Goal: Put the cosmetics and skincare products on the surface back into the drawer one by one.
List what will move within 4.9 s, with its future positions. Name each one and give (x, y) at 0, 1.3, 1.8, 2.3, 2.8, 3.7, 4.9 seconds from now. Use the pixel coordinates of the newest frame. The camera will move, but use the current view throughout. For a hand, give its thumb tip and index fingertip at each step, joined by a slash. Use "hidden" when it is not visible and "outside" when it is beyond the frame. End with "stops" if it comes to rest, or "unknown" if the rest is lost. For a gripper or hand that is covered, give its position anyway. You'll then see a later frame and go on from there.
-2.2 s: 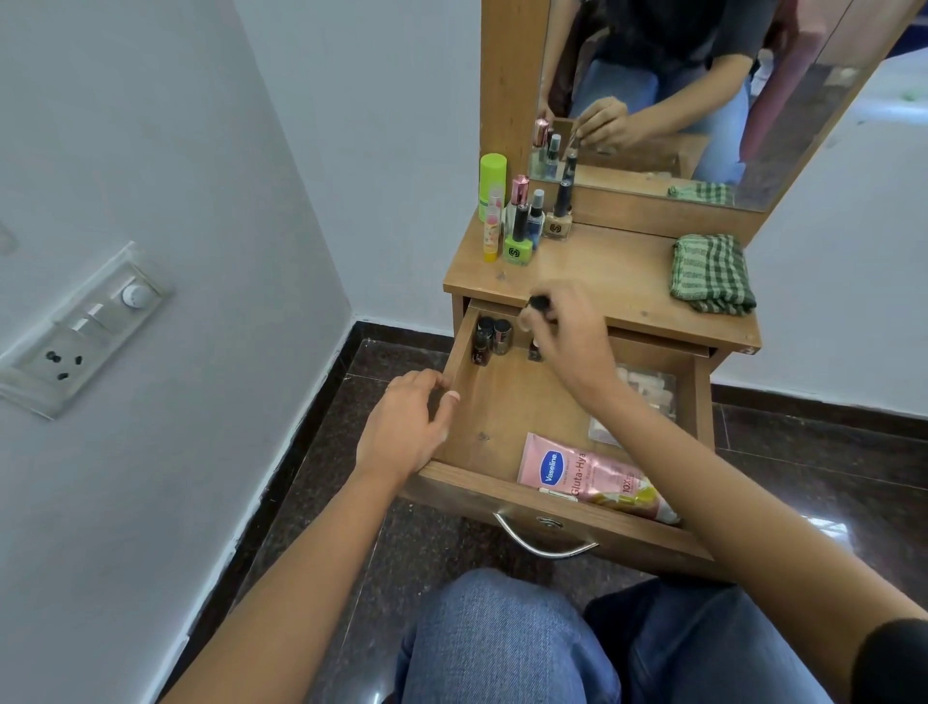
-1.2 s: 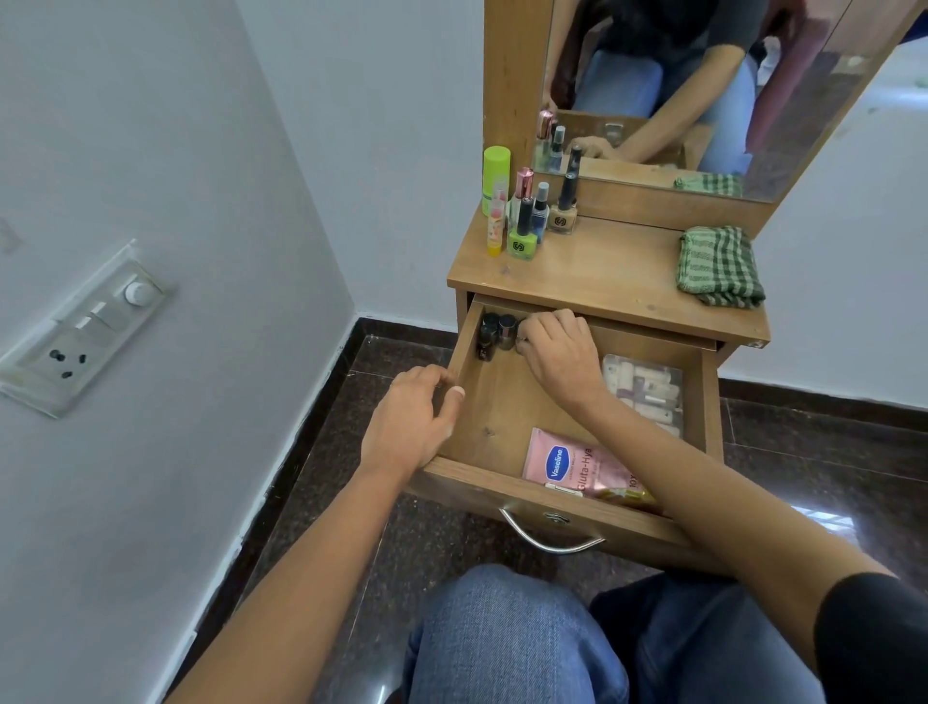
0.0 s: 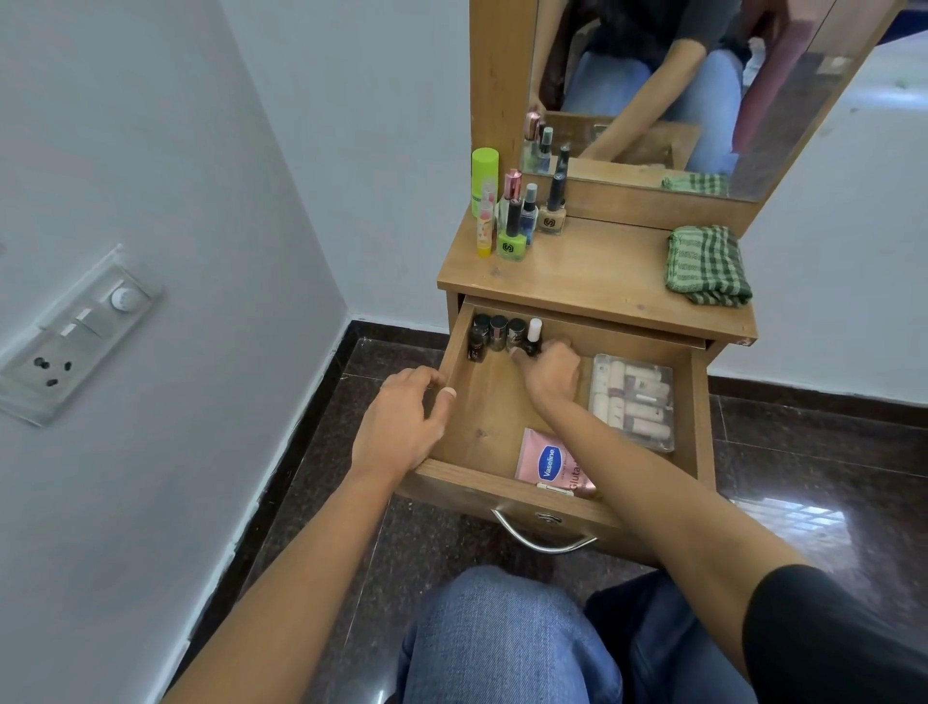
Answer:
beige nail polish with black cap: (552, 210) (552, 210) (551, 212) (569, 292) (502, 352) (498, 344) (497, 343)
right hand: (515, 349)/(545, 351) (579, 201)/(570, 156) (567, 194)/(567, 189) (572, 281)/(578, 270) (506, 340)/(504, 332) (499, 356)/(522, 365) (514, 246)/(529, 236)

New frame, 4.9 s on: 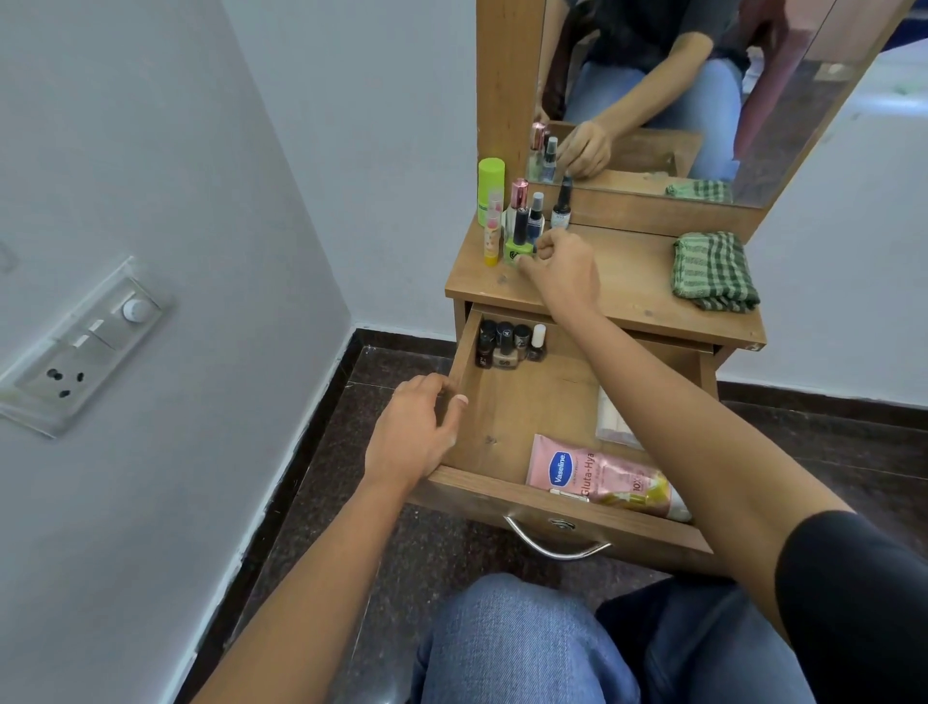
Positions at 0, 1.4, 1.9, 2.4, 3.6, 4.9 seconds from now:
lime green nail polish: (519, 244) (530, 356) stops
yellow lip balm with pink cap: (492, 238) (492, 238) (492, 238) (492, 238) (495, 263) (449, 454)
left hand: (459, 392)/(453, 383) (459, 392)/(454, 385) (459, 392)/(453, 383) (459, 391)/(451, 380) (443, 382)/(444, 378) (421, 393)/(425, 383)
right hand: (520, 255)/(536, 245) (536, 373)/(541, 364) (533, 370)/(545, 362) (558, 317)/(563, 315) (488, 279)/(493, 275) (476, 440)/(472, 434)

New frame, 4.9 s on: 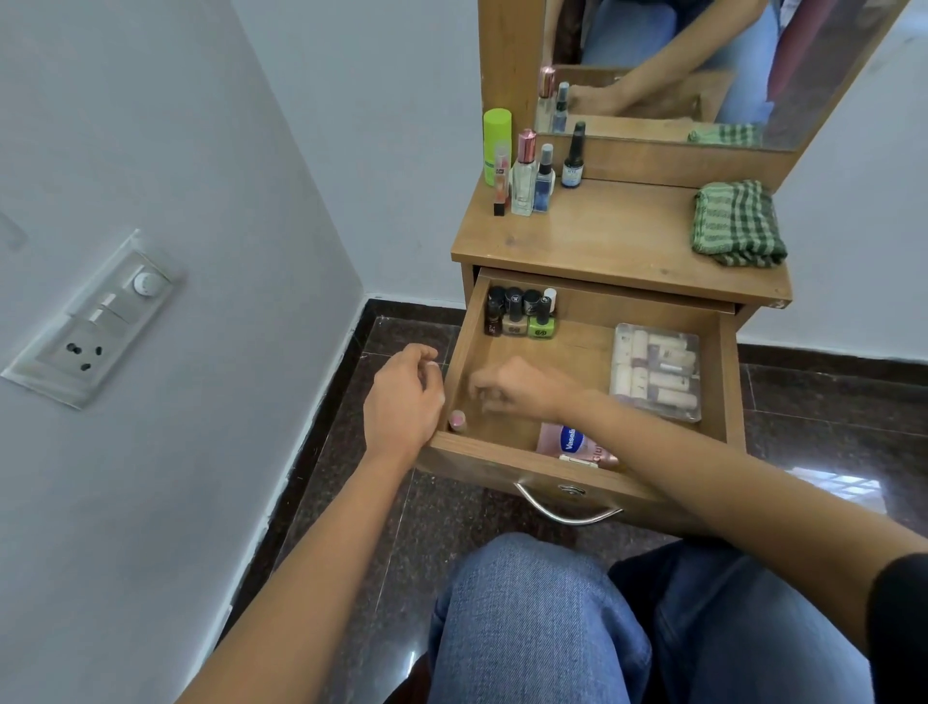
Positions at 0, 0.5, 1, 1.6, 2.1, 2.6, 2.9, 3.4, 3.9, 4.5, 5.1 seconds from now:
red lip balm with pink cap: (502, 157) (502, 157) hidden hidden (511, 119) (494, 259) (505, 414) (492, 427) (474, 422) stops
right hand: (486, 405)/(481, 400) (527, 170)/(529, 136) (493, 131)/(518, 122) (506, 141)/(516, 124) (519, 62)/(531, 37) (505, 230)/(501, 211) (504, 410)/(488, 390) (511, 433)/(496, 424) (487, 431)/(477, 420) (533, 115)/(532, 117) (501, 150)/(514, 122)

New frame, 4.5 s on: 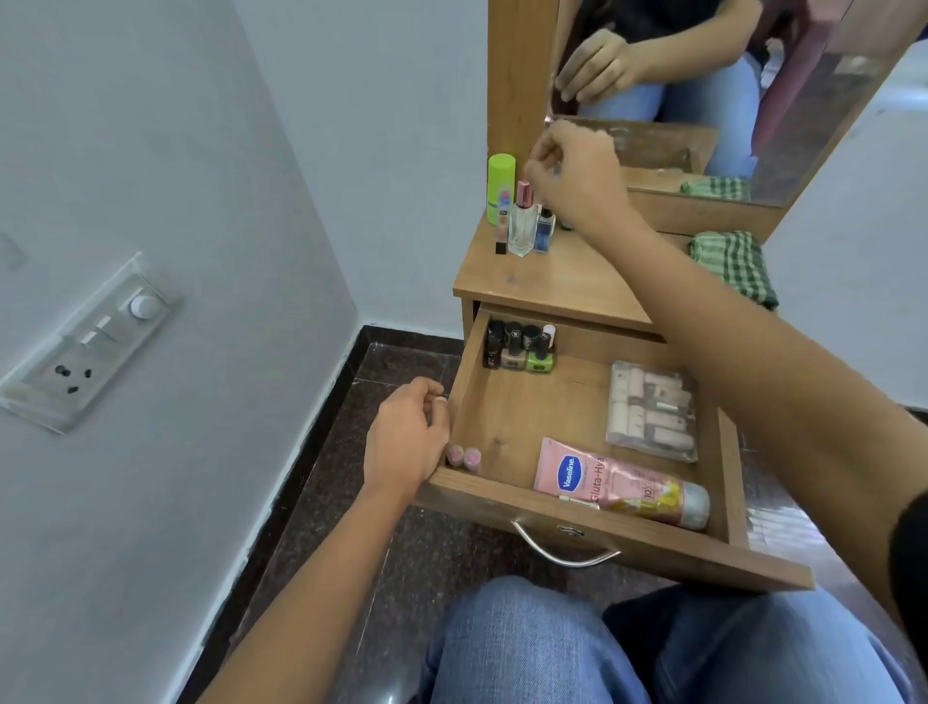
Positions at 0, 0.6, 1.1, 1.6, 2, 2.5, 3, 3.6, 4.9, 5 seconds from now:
blue lip balm with purple cap: (503, 208) (503, 210) (499, 156) (493, 371) (500, 459) (488, 461) stops
slim peach lipstick with black base: (502, 237) (502, 237) (502, 237) (502, 237) (502, 237) (502, 237) (502, 237) (500, 234) (511, 466) (503, 467)
right hand: (538, 162)/(537, 164) (504, 192)/(518, 167) (508, 130)/(515, 123) (502, 365)/(493, 353) (509, 468)/(494, 456) (497, 470)/(483, 457) (512, 329)/(500, 309) (515, 216)/(516, 211) (520, 472)/(505, 466) (516, 474)/(502, 465)

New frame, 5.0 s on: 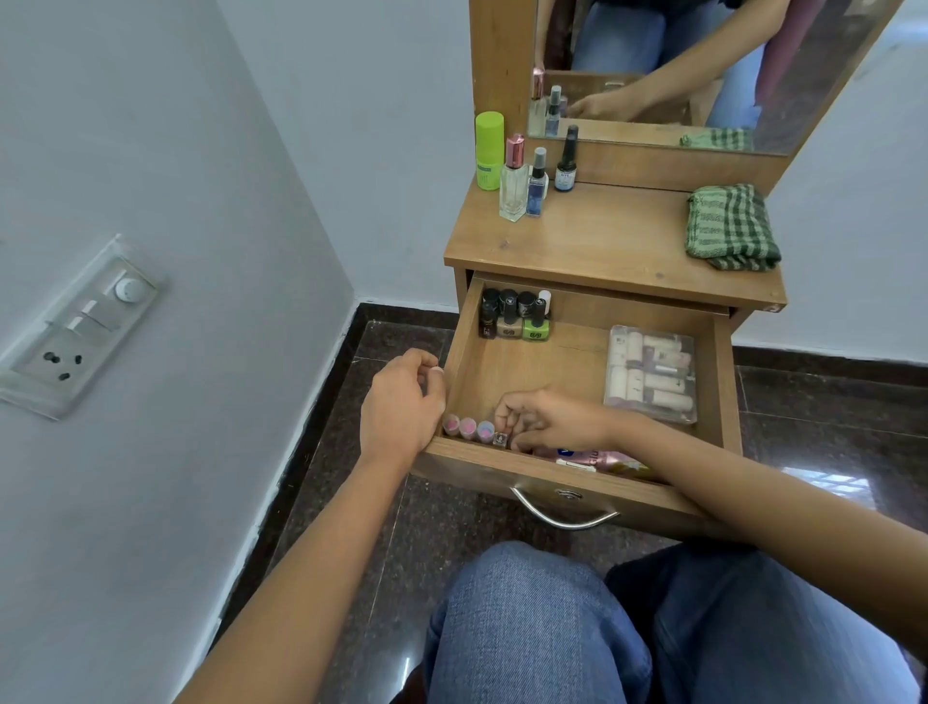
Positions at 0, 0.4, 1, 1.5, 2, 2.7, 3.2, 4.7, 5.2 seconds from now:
small blue spray bottle: (536, 184) (536, 184) (536, 184) (537, 182) (543, 237) (466, 389) (463, 395) stops
clear perfume bottle with pink cap: (513, 181) (513, 181) (513, 181) (513, 181) (513, 181) (513, 181) (513, 181) (511, 180) (487, 358)
right hand: (515, 444)/(500, 435) (510, 445)/(493, 430) (546, 218)/(553, 196) (530, 205)/(542, 192) (535, 262)/(542, 250) (475, 408)/(476, 393) (472, 413)/(470, 398) (499, 207)/(514, 201) (488, 385)/(495, 366)

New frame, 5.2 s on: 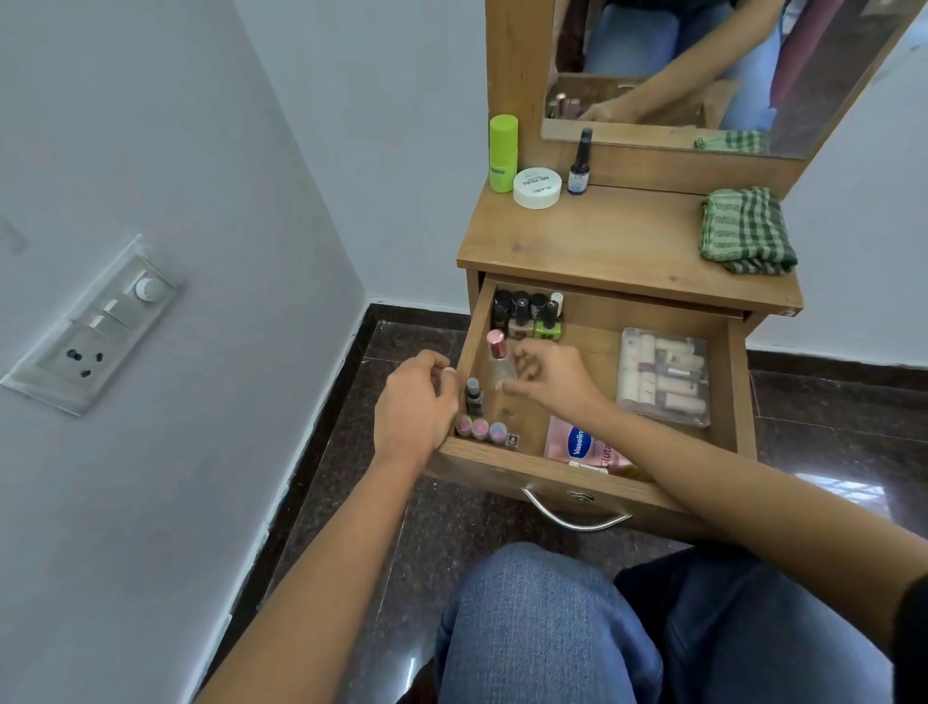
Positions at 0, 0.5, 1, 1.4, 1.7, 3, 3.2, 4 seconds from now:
clear perfume bottle with pink cap: (500, 360) (490, 378) (483, 377) stops
dark bottle with white label: (580, 164) (580, 164) (580, 164) (580, 164) (580, 164) (601, 323) (584, 325) (576, 321)
right hand: (500, 387)/(506, 368) (491, 417)/(498, 376) (481, 412)/(490, 384) (516, 376)/(506, 344) (580, 216)/(589, 196) (592, 340)/(607, 327) (580, 337)/(592, 324) (578, 338)/(587, 327)

